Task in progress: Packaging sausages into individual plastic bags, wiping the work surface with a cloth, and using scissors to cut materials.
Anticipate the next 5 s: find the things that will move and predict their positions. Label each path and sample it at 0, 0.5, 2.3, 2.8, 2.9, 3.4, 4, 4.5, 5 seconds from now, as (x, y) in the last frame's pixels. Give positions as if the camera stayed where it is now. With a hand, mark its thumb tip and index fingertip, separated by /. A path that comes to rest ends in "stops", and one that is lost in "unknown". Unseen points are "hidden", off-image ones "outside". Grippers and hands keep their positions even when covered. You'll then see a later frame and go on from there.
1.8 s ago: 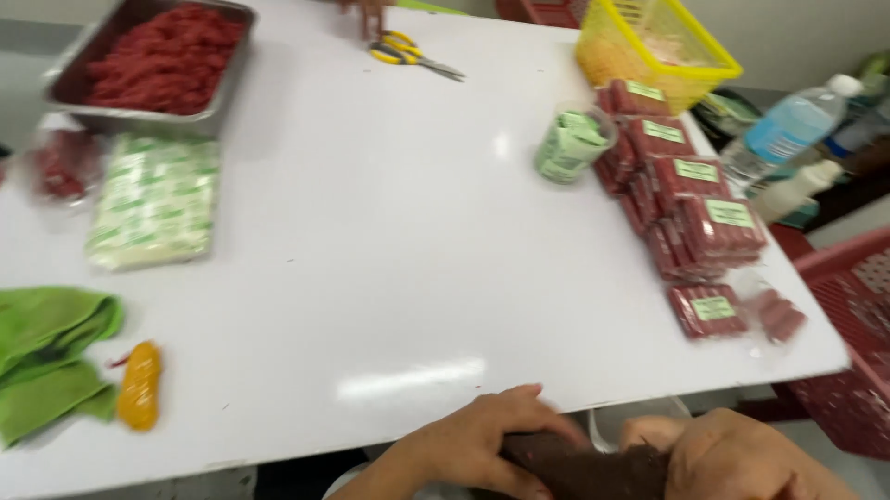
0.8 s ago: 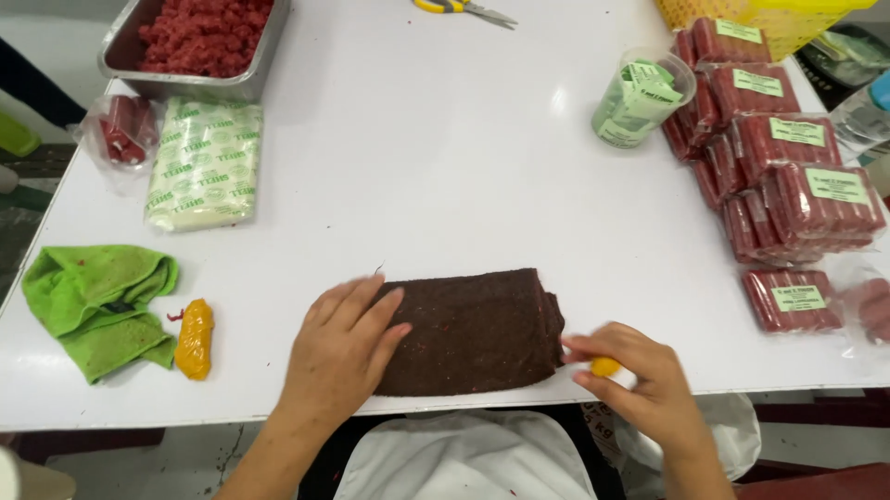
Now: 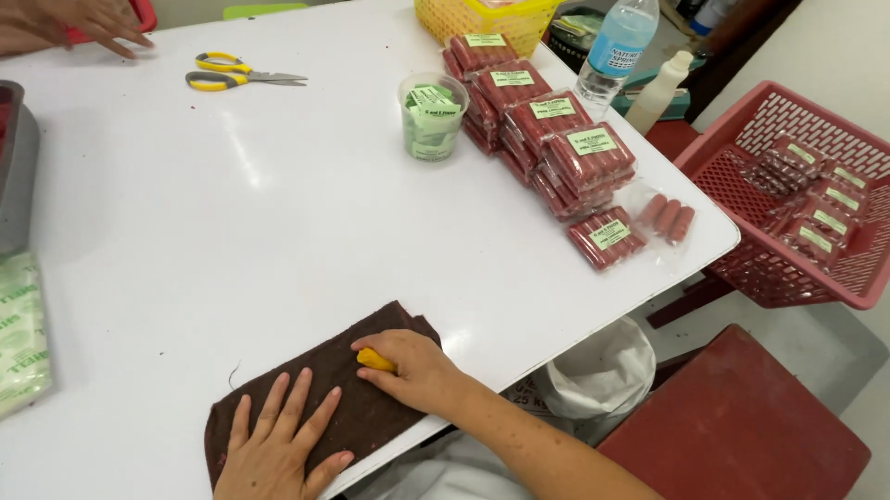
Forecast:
short yellow wrapped roll: (375, 360) (394, 311) hidden hidden hidden (482, 220) (493, 221) (506, 216) (507, 215)
left hand: (350, 457)/(335, 390) (356, 409)/(337, 349) (326, 388)/(319, 357) (345, 352)/(333, 313) (368, 344)/(346, 297) (333, 395)/(319, 371) (329, 387)/(304, 341) (328, 376)/(310, 338) (325, 377)/(309, 339)
right hand: (362, 371)/(352, 348) (375, 322)/(370, 295) unknown

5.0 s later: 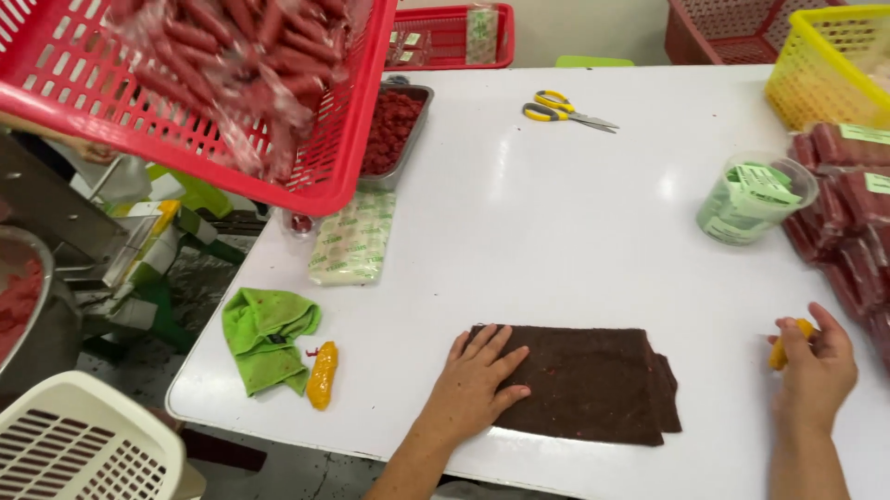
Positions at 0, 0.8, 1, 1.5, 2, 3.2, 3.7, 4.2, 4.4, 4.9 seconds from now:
short yellow wrapped roll: (790, 342) (790, 339) (791, 338) (790, 337) (791, 336) (800, 343) (519, 409) (371, 346) stops
red sausage in plastic sleeve: hidden hidden hidden hidden hidden (524, 305) (524, 305) (524, 305) (566, 319) (583, 374)
left hand: (527, 388)/(526, 349) (528, 386)/(529, 348) (528, 386)/(529, 347) (529, 386)/(529, 347) (529, 385)/(529, 347) (528, 389)/(526, 348) (513, 433)/(520, 387) (482, 358)/(478, 326) (551, 353)/(547, 333) (558, 389)/(553, 371)
right hand: (785, 321)/(811, 306) (790, 320)/(811, 305) (791, 318)/(811, 304) (791, 317)/(811, 303) (793, 317)/(812, 303) (807, 324)/(831, 308) (511, 425)/(527, 370) (526, 425)/(516, 408) (527, 427)/(515, 415) (636, 378)/(603, 358)

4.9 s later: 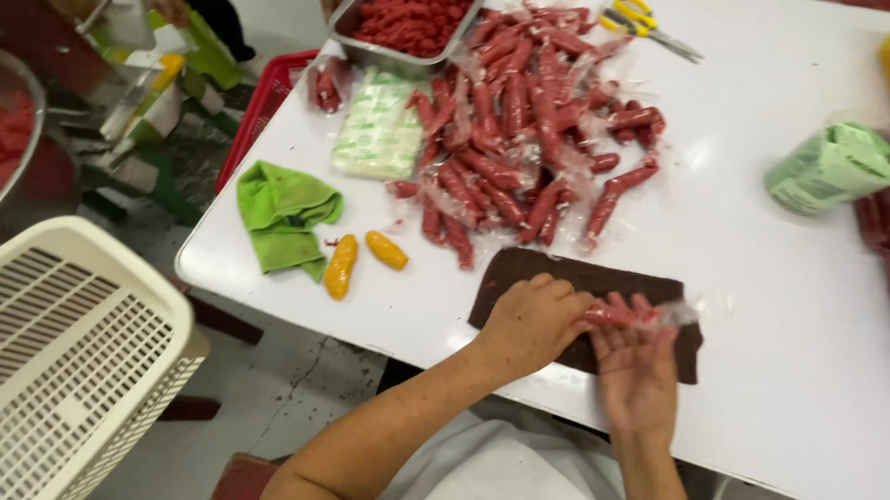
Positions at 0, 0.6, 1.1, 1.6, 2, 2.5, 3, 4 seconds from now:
short yellow wrapped roll: (387, 250) (398, 256) (532, 312) (587, 311) (519, 274) (378, 244) stops
red sausage in plastic sleeve: (615, 315) (569, 332) (569, 332) (569, 332) (569, 332) (573, 341) (585, 315) hidden
left hand: (582, 325)/(581, 308) (394, 261)/(405, 248) (535, 328)/(531, 291) (594, 333)/(604, 295) (521, 293)/(516, 251) (558, 356)/(559, 308) (574, 329)/(570, 309) (571, 336)/(579, 321)
right hand: (669, 329)/(637, 304) (700, 332)/(698, 307) (735, 343)/(714, 310) (733, 343)/(711, 308) (726, 343)/(704, 315) (663, 320)/(674, 298) (716, 332)/(691, 301) (696, 325)/(679, 300)

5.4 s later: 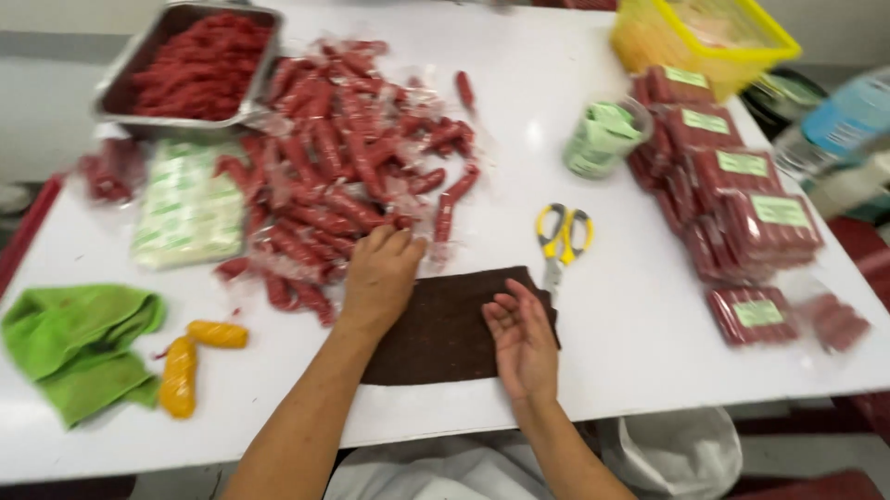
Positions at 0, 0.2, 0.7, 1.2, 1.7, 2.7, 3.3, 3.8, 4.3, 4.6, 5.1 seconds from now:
yellow-handled scissors: (559, 250) (559, 250) (633, 256) (628, 273) stops
red sausage in plastic sleeve: hidden hidden hidden (505, 287) (485, 324) hidden (428, 252) stops
left hand: (418, 255)/(424, 247) (420, 255)/(420, 241) (432, 251)/(437, 242) (509, 272)/(516, 261) (479, 251)/(486, 275) (455, 252)/(468, 233) (470, 275)/(488, 254) (472, 285)/(486, 266) (471, 286)/(483, 274) (470, 286)/(482, 274) (475, 288)/(480, 253)
right hand: (529, 303)/(515, 282) (515, 300)/(512, 275) (567, 285)/(566, 261) (501, 286)/(487, 278) (486, 307)/(473, 324) (666, 356)/(664, 335) (735, 348)/(746, 309) stops

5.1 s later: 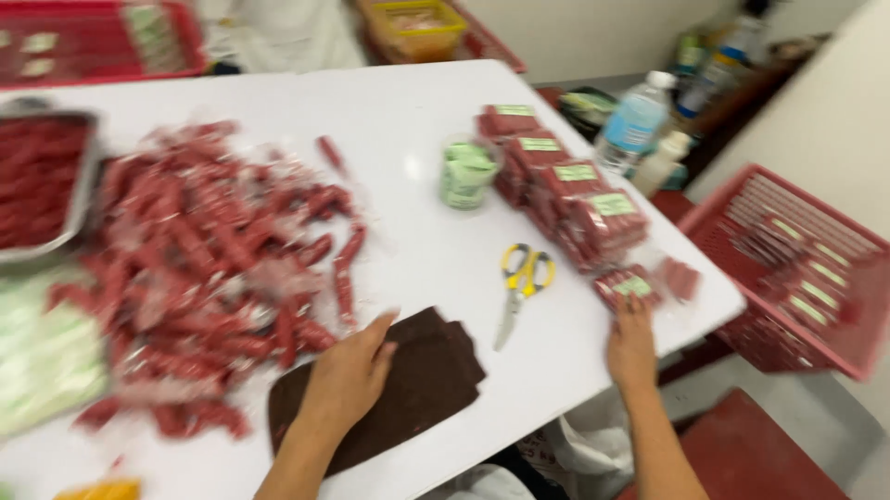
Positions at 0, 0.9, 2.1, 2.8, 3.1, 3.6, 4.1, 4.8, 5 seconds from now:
left hand: (388, 349)/(383, 314) (429, 392)/(442, 363) (422, 387)/(432, 359) (418, 381)/(427, 356) (417, 382)/(426, 357) (414, 383)/(423, 357) (415, 384)/(425, 360) (182, 355)/(180, 330) (134, 406)/(137, 378)
right hand: (620, 325)/(619, 293) (611, 312)/(610, 284) (611, 305)/(614, 280) (606, 309)/(612, 284) (605, 309)/(612, 285) (533, 259)/(527, 238) (497, 277)/(489, 259) (465, 363)/(450, 350) (465, 363)/(450, 352)

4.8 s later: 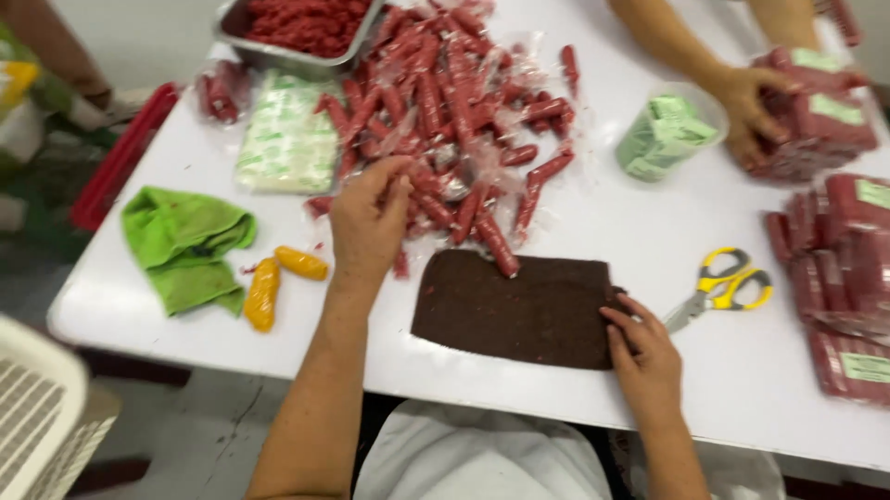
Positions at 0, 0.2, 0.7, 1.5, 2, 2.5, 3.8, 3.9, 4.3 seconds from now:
short yellow wrapped roll: (300, 262) (300, 262) (300, 262) (300, 262) (300, 262) (300, 262) (312, 269) (310, 265) (492, 305)
red sausage in plastic sleeve: (496, 244) (496, 244) (499, 247) (570, 322) (588, 317) (572, 323) (566, 311) (565, 314) (560, 315)
left hand: (403, 184)/(410, 162) (357, 206)/(365, 186) (499, 177)/(480, 176) (630, 234)/(629, 266) (651, 271)/(645, 302) (657, 266)/(661, 299) (285, 274)/(308, 250) (305, 269)/(315, 252) (504, 324)/(496, 295)
right hand: (614, 331)/(605, 311) (614, 331)/(605, 312) (620, 334)/(606, 317) (568, 311)/(549, 337) (567, 330)/(549, 348) (568, 346)/(540, 347) (597, 295)/(593, 288) (595, 297)/(597, 283) (589, 295)/(586, 307)

